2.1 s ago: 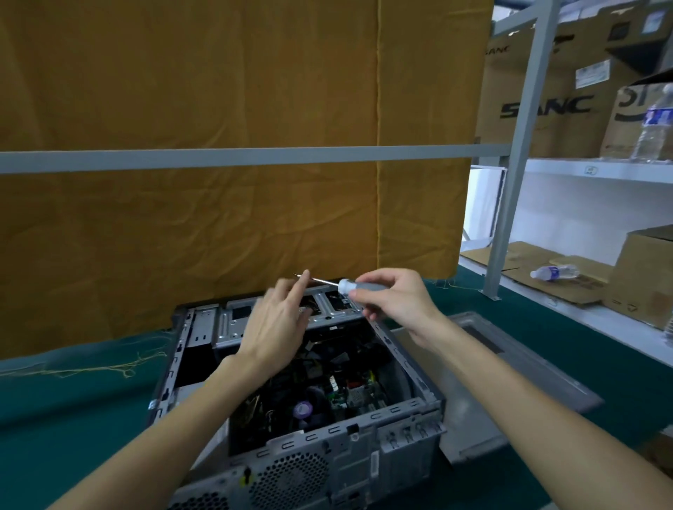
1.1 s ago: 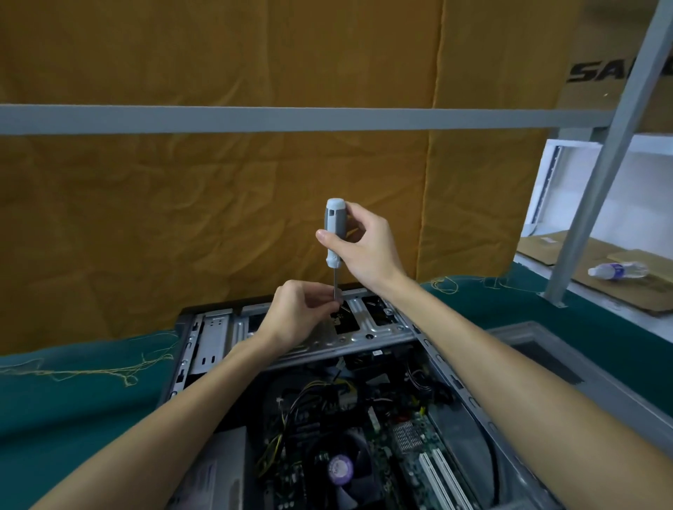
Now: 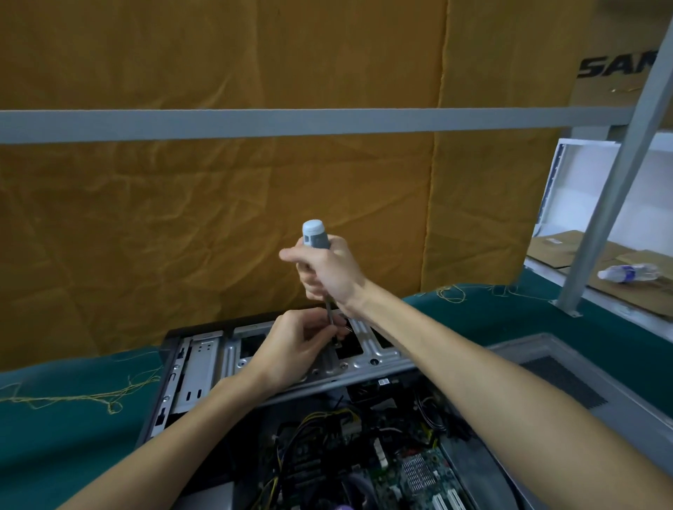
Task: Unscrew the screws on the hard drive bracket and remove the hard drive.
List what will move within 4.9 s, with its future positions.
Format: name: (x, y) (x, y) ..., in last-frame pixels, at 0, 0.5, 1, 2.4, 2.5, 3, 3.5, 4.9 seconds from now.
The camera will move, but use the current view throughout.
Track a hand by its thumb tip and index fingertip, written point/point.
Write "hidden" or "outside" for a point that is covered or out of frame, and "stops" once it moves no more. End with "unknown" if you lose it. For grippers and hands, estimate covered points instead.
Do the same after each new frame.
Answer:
grey and white screwdriver: (319, 258) (326, 257) (331, 259) (330, 257) (338, 257) (325, 259) (326, 258) (342, 259)
left hand: (333, 324)/(345, 324) (339, 324)/(344, 318) (339, 322)/(347, 315) (339, 334)/(343, 326) (341, 332)/(340, 329) (339, 335)/(341, 330) stops
right hand: (282, 254)/(306, 264) (327, 222)/(309, 245) (336, 214)/(313, 240) (332, 210)/(318, 232) (317, 219)/(320, 235) (320, 221)/(315, 240) (331, 213)/(311, 243) (328, 202)/(327, 225)

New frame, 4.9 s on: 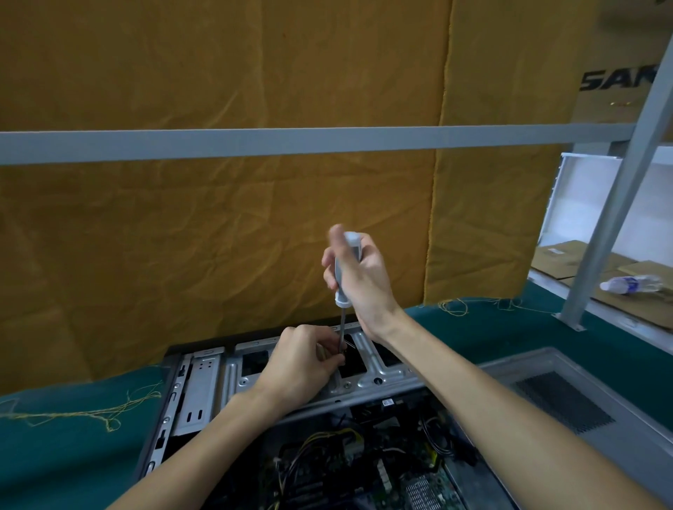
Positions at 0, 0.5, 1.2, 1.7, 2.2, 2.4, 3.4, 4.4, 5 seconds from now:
grey and white screwdriver: (346, 278) (337, 269) (377, 299) (417, 313) (454, 350) (448, 356) (383, 259) (407, 261) (388, 266)
small metal screw: hidden hidden (346, 308) (394, 316) hidden hidden hidden hidden hidden
left hand: (343, 356)/(344, 354) (341, 357)/(344, 349) (346, 307)/(353, 308) (398, 310)/(407, 315) (380, 344)/(388, 334) (377, 343)/(384, 332) (348, 339)/(375, 330) (371, 342)/(397, 325) (402, 331)/(408, 335)
right hand: (333, 221)/(331, 242) (303, 241)/(325, 249) (350, 305)/(362, 311) (397, 311)/(401, 320) (456, 358)/(453, 356) (459, 359)/(453, 361) (358, 227)/(365, 252) (396, 223)/(390, 245) (385, 222)/(384, 241)

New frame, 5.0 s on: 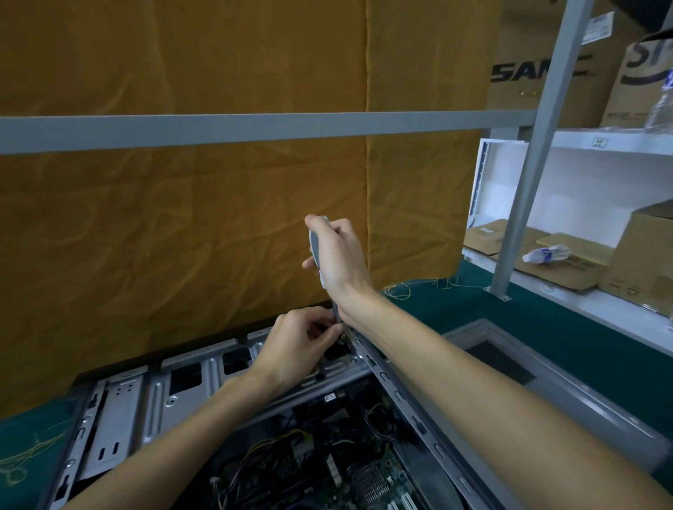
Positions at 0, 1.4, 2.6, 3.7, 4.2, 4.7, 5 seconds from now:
grey and white screwdriver: (320, 259) (330, 254) (336, 254) (330, 256) (329, 260) (338, 257) (336, 255)
right hand: (311, 214)/(314, 233) (306, 218)/(309, 236) (318, 225)/(326, 241) (327, 216)/(319, 240) (336, 216)/(315, 250) (356, 207)/(321, 247) (335, 218)/(316, 246)

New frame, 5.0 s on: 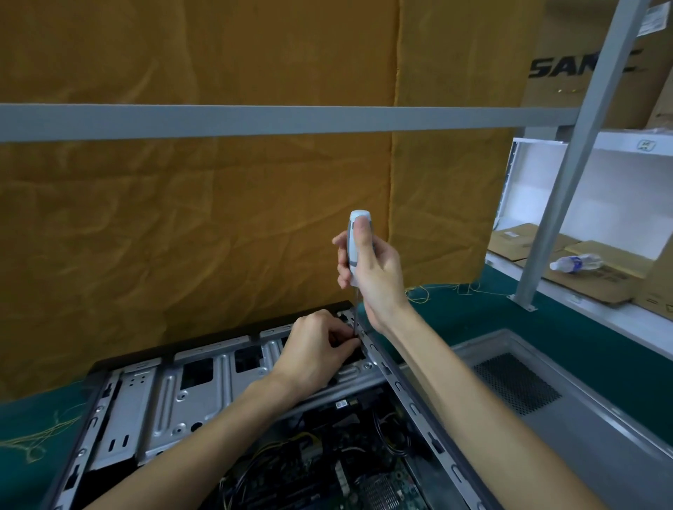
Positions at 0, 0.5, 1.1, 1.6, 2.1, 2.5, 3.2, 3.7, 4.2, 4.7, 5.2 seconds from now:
grey and white screwdriver: (356, 257) (381, 229) (397, 308) (421, 342) (414, 298) (347, 265) (292, 294) (299, 286) (284, 296) (284, 293) (296, 295)
small metal screw: hidden (345, 312) (352, 319) (384, 338) (414, 355) hidden hidden hidden hidden hidden hidden
left hand: (358, 336)/(358, 337) (347, 308)/(348, 322) (353, 318)/(367, 332) (349, 344)/(357, 318) (347, 344)/(357, 320) (330, 339)/(345, 346) (301, 360)/(299, 371) (299, 364)/(312, 375) (305, 364)/(301, 377) (309, 366)/(301, 374) (312, 372)/(303, 374)
right hand: (357, 218)/(335, 246) (347, 233)/(358, 244) (375, 313)/(391, 328) (420, 347)/(423, 354) (391, 303)/(412, 317) (340, 210)/(328, 248) (289, 235)/(276, 280) (256, 253)/(275, 278) (269, 250)/(262, 274) (259, 271)/(270, 274) (266, 273)/(277, 274)

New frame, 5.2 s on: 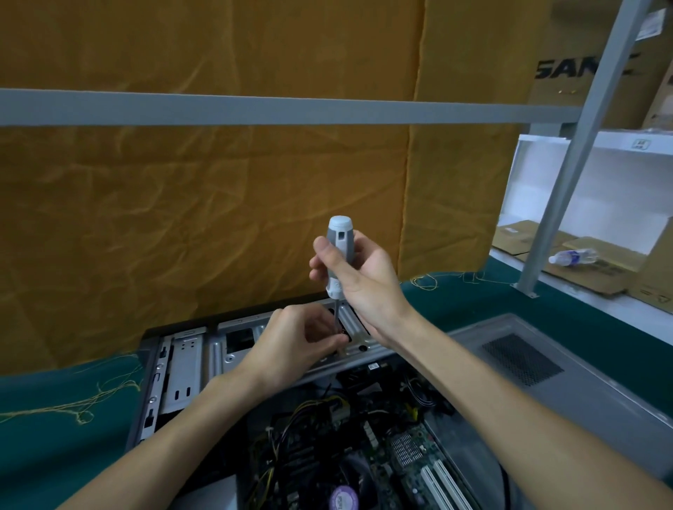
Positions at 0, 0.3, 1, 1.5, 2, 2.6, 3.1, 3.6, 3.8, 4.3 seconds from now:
grey and white screwdriver: (339, 265) (336, 265) (336, 265) (338, 263) (335, 261) (341, 258) (327, 260) (397, 205) (371, 274) (434, 271)
small metal screw: hidden hidden hidden hidden hidden hidden (335, 347) (335, 314) (337, 291) hidden
left hand: (347, 336)/(340, 338) (350, 336)/(337, 339) (347, 340)/(340, 338) (344, 349)/(333, 342) (345, 351)/(335, 344) (343, 352)/(339, 344) (344, 350)/(337, 344) (338, 315)/(339, 316) (343, 293)/(351, 292) (365, 304)/(370, 305)
right hand: (316, 244)/(320, 248) (311, 244)/(321, 243) (317, 238)/(318, 240) (340, 223)/(328, 241) (344, 215)/(312, 238) (322, 218)/(322, 242) (337, 215)/(302, 254) (356, 200)/(367, 206) (342, 292)/(356, 293) (415, 281)/(436, 295)

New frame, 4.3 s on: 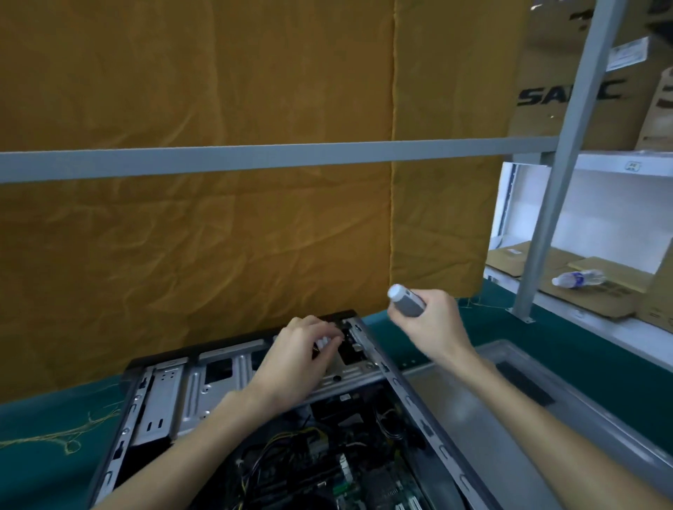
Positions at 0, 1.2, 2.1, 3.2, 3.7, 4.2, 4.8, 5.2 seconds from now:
grey and white screwdriver: (407, 301) (417, 304) (377, 277) (374, 281) (358, 286) (359, 284) (367, 282) (369, 282)
left hand: (338, 335)/(346, 335) (331, 347)/(333, 327) (344, 371)/(370, 340) (347, 373)/(376, 347) (368, 342)/(378, 345) (369, 345)/(377, 345) (375, 346)/(374, 349) (375, 348)/(370, 354)
right hand: (390, 310)/(408, 325) (396, 311)/(419, 321) (365, 245)/(361, 271) (343, 250)/(361, 273) (340, 250)/(331, 269) (357, 245)/(343, 268) (354, 247)/(356, 255) (351, 250)/(357, 263)

